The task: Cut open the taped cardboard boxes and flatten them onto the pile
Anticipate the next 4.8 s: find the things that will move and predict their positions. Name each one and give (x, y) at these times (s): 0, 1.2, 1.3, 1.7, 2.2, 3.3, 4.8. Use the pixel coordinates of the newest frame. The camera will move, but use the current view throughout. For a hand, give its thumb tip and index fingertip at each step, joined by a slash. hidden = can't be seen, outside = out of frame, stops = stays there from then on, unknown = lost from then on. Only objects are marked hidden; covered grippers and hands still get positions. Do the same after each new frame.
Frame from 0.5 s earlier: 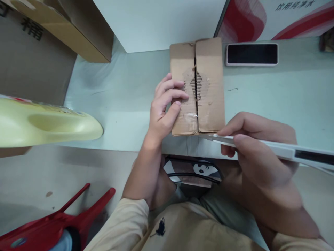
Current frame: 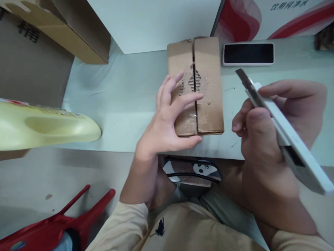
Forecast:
small brown cardboard box: (195, 86) (185, 72) (185, 73) (188, 75) (186, 75) (187, 75) (202, 75)
white utility knife: (284, 132) (267, 125) (266, 125) (262, 125) (262, 125) (258, 127) hidden
left hand: (201, 149)/(201, 96) (146, 93)/(140, 75) (145, 92)/(138, 73) (149, 95)/(142, 75) (148, 96)/(130, 71) (148, 94)/(149, 80) (166, 102)/(151, 81)
right hand: (246, 109)/(255, 98) (242, 103)/(238, 100) (240, 103)/(236, 101) (234, 105)/(231, 102) (233, 105)/(231, 102) (232, 107)/(227, 104) (192, 135)/(193, 113)

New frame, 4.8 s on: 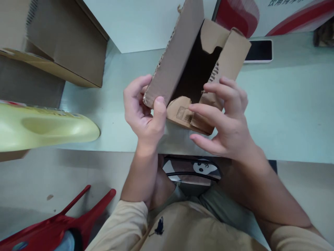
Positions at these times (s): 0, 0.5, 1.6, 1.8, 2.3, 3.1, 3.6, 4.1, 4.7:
small brown cardboard box: (197, 73) (202, 73) (207, 72) (206, 72) (208, 72) (176, 68) (179, 51) (200, 70) (202, 76)
left hand: (161, 101)/(146, 80) (170, 104)/(151, 83) (169, 99)/(158, 87) (170, 96)/(158, 86) (173, 98)/(160, 88) (144, 82)/(143, 80) (142, 86)/(143, 88) (159, 87)/(157, 91) (160, 90)/(163, 104)
right hand: (189, 134)/(189, 112) (213, 116)/(207, 109) (221, 114)/(229, 85) (224, 114)/(229, 90) (224, 112)/(210, 102) (230, 99)/(224, 95) (215, 112)/(213, 90) (207, 116)/(210, 107) (201, 111)/(213, 116)

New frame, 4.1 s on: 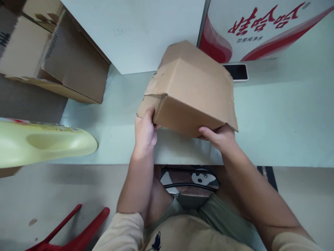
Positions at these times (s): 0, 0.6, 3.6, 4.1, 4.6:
small brown cardboard box: (188, 91) (187, 96) (187, 131) (169, 106) (157, 89)
left hand: (154, 104)/(152, 107) (155, 107)/(158, 118) unknown
right hand: (196, 128)/(199, 119) (191, 123)/(203, 127) (260, 119)/(223, 123) (260, 102)/(243, 91) (227, 103)/(219, 106)

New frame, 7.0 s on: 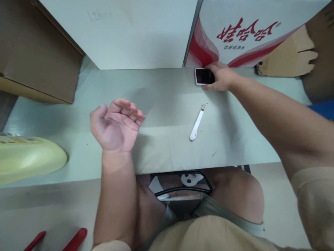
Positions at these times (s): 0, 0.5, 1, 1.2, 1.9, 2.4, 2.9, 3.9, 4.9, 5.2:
brown cardboard box with clear tape: (35, 57) (35, 57) (35, 57) (35, 57) (35, 57) (54, 59) (163, 106) (170, 124) (167, 121) (154, 117)
left hand: (99, 96)/(122, 105) (93, 97)/(119, 105) (95, 96)/(120, 105) (94, 95)/(119, 106) (31, 115)/(60, 121) outside outside (121, 112)/(105, 103) (114, 109)/(120, 105) (102, 108)/(105, 103)

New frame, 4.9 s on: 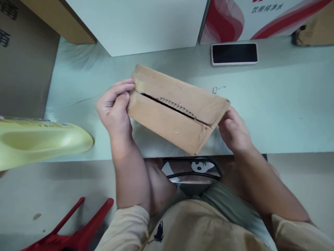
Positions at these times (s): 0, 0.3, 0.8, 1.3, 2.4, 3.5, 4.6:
white utility knife: (214, 91) (214, 91) (214, 91) (214, 91) (212, 109) hidden (212, 155)
brown cardboard box with clear tape: (177, 108) (165, 105) (182, 62) (190, 80) (175, 84) (177, 81) (180, 82)
left hand: (127, 93)/(132, 88) (116, 93)/(118, 88) (146, 86)/(168, 103) (167, 105)/(167, 112) (165, 104)/(169, 92) (166, 104)/(169, 93) (167, 105)/(169, 96)
right hand: (223, 123)/(213, 110) (217, 131)/(212, 102) (204, 140)/(203, 107) (211, 133)/(205, 120) (206, 122)/(205, 117) unknown

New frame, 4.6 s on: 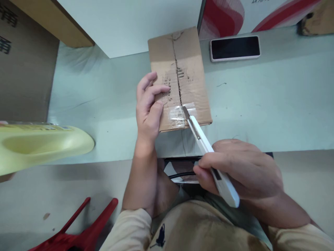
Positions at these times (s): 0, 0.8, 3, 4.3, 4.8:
white utility knife: (210, 157) (204, 152) (202, 156) (225, 183) (236, 188)
left hand: (163, 105)/(166, 95) (166, 103)/(170, 93) (167, 102)/(171, 92) (168, 102)/(169, 94) (167, 120)/(164, 85)
right hand: (194, 161)/(204, 173) (199, 155)/(188, 160) (202, 167)/(194, 174) (219, 186)/(210, 190) (222, 195)/(213, 208)

